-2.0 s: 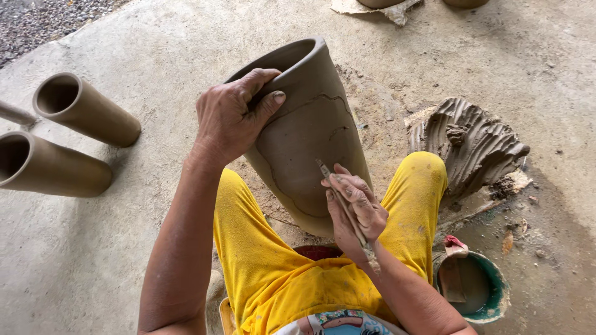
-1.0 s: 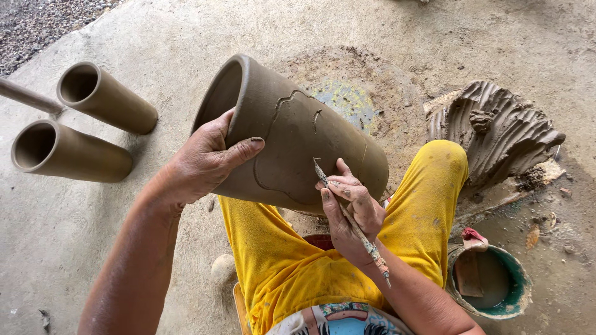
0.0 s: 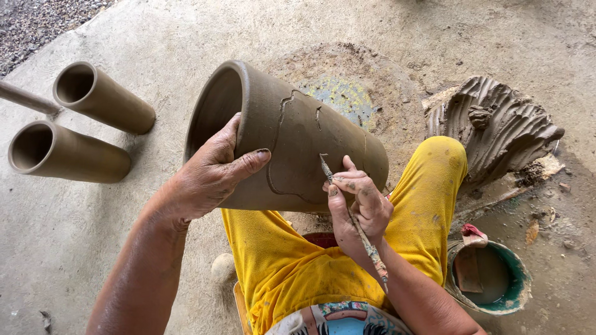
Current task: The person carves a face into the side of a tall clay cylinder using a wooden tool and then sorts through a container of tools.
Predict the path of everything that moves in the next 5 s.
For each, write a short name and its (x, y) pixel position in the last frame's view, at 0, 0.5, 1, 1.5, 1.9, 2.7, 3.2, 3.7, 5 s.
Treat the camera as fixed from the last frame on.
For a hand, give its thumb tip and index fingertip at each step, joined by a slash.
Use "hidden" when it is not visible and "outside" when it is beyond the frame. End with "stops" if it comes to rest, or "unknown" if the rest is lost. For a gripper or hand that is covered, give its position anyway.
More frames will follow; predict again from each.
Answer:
tall clay cylinder with carved face: (284, 140) (284, 139) (286, 135) (286, 133) (283, 136) (287, 132) (290, 126) (294, 123) (303, 134)
thin wooden carving tool: (355, 221) (358, 223) (347, 223) (344, 222) (340, 222) (338, 224) (340, 225) (340, 225) hidden
left hand: (268, 153)/(271, 111) (269, 151)/(272, 109) (278, 144)/(283, 106) (278, 142)/(283, 103) (276, 140)/(282, 105) (279, 129)/(282, 93) (282, 120)/(288, 87) (290, 108)/(295, 85) (299, 72)/(293, 63)
right hand: (333, 185)/(336, 187) (335, 184)/(337, 185) (331, 184)/(333, 180) (328, 187)/(331, 182) (325, 188)/(329, 187) (325, 190)/(329, 194) (326, 191)/(329, 198) (328, 193)/(331, 199) (311, 185)/(310, 163)

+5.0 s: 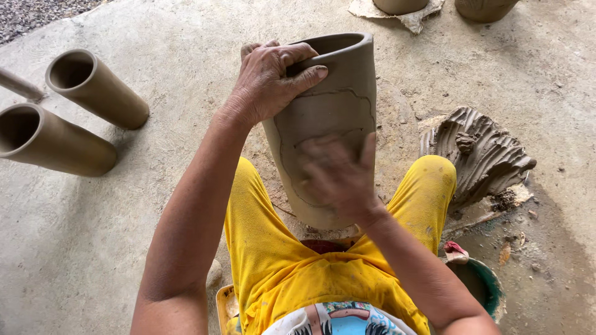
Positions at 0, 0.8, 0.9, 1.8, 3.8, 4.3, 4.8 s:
thin wooden carving tool: hidden (410, 159) (412, 159) (412, 159) (347, 229) (423, 161) (421, 148)
left hand: (328, 72)/(319, 65) (323, 58)/(312, 60) (322, 58)/(311, 61) (320, 57)/(312, 57) (313, 54)/(320, 50) (312, 56)/(317, 57) (313, 56)/(316, 58)
right hand: (316, 180)/(319, 160) (377, 144)/(386, 138) (377, 144)/(385, 138) (380, 146)/(387, 141) (323, 203)/(314, 188) (386, 132)/(392, 128) (371, 132)/(380, 126)

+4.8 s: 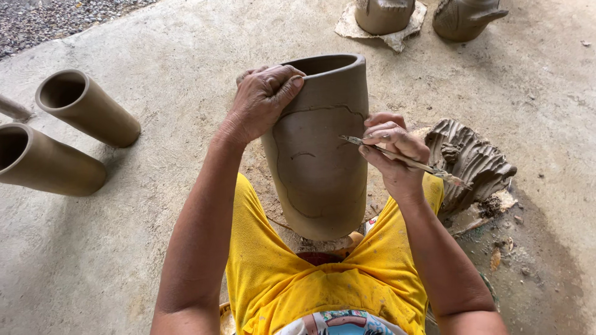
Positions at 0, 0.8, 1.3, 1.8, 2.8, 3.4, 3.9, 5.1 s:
thin wooden carving tool: (406, 162) (435, 143) (403, 153) (399, 154) (400, 150) (400, 152) (399, 152) (408, 148)
left hand: (303, 78)/(305, 80) (313, 97)/(306, 80) (313, 106)/(304, 80) stops
right hand: (359, 148)/(367, 142) (393, 130)/(402, 128) (363, 145)/(370, 138) (358, 148)/(363, 140) (358, 150)/(365, 142) (357, 150)/(363, 142) (357, 152)/(362, 145) (371, 143)/(378, 139)

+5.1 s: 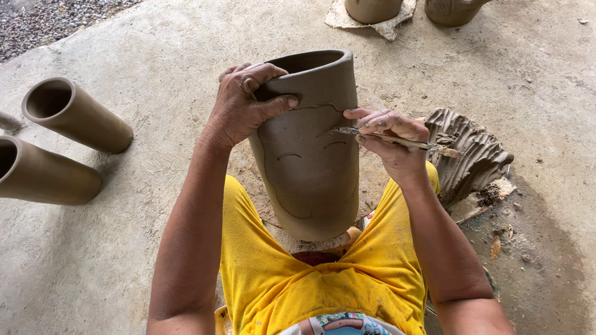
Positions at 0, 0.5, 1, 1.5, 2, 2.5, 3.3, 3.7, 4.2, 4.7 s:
tall clay cylinder with carved face: (307, 147) (307, 146) (307, 146) (307, 147) (302, 144) (292, 147) (280, 175) (277, 179) stops
thin wooden carving tool: (398, 140) (402, 141) (411, 135) (441, 127) (403, 180) (365, 198) (319, 246) (310, 247) stops
left hand: (298, 106)/(287, 79) (298, 105)/(287, 77) (296, 108)/(285, 79) (296, 103)/(286, 83) (283, 127)/(276, 120) (285, 144)/(291, 135) (232, 222)/(233, 209) (229, 229)/(229, 211) (231, 231)/(233, 215) (232, 233)/(234, 219)
right hand: (360, 137)/(366, 132) (366, 136)/(373, 132) (376, 134)/(380, 128) (415, 122)/(412, 115) (396, 163)/(382, 157) (338, 179)/(342, 174) (297, 223)/(301, 214) (287, 228)/(292, 219) (288, 231)/(291, 222) (292, 229)/(294, 221)

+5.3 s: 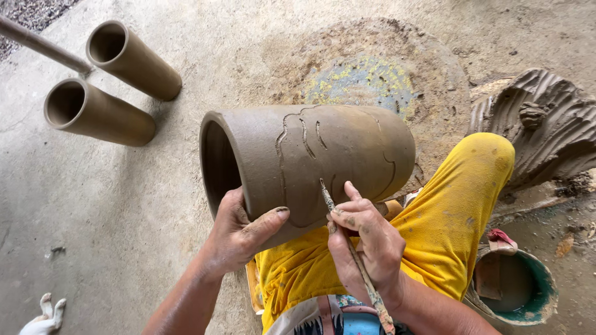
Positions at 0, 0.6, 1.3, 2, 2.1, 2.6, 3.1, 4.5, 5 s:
tall clay cylinder with carved face: (305, 171) (307, 173) (308, 168) (310, 153) (310, 152) (311, 148) (312, 144) (324, 139) (334, 128)
thin wooden carving tool: (357, 258) (361, 254) (360, 251) (362, 242) (361, 241) (366, 244) (369, 248) (432, 160) (423, 192)
left hand: (283, 213)/(291, 195) (292, 204)/(299, 183) (292, 192)/(297, 172) (292, 171)/(297, 150) (292, 169)/(297, 148) (292, 163)/(298, 141) (294, 159)/(301, 139) (313, 66)/(300, 71) (332, 61)/(311, 71)
right hand: (335, 222)/(335, 217) (338, 215)/(337, 211) (338, 216)/(338, 217) (342, 210)/(343, 216) (343, 211)/(343, 217) (346, 216)/(347, 218) (348, 220)/(349, 222) (399, 147)/(407, 123) (404, 163)/(402, 155)

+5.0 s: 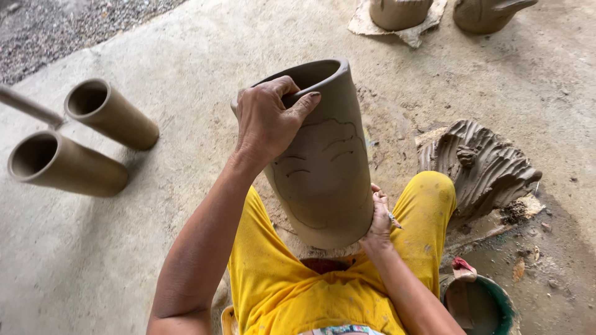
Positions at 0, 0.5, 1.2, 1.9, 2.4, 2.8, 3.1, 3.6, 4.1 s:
tall clay cylinder with carved face: (315, 156) (320, 138) (316, 135) stops
thin wooden carving tool: (390, 216) (388, 200) (360, 207) (357, 199) (358, 197) (351, 193) (349, 191) (373, 189) (374, 192)
left hand: (317, 98)/(301, 106) (327, 87)/(310, 90) (328, 87)/(316, 68) (319, 82)/(313, 50) (318, 79)/(306, 53) (315, 78)/(304, 54) (314, 78)/(303, 55) (314, 78)/(302, 53) (309, 75)/(303, 57)
right hand: (373, 191)/(370, 184) (376, 190)/(386, 192) (342, 184)/(346, 174) (341, 168)/(347, 171) (338, 168)/(346, 171) (333, 163)/(339, 169) (333, 162)/(340, 167) (351, 161)/(351, 165) (371, 175)/(366, 163)

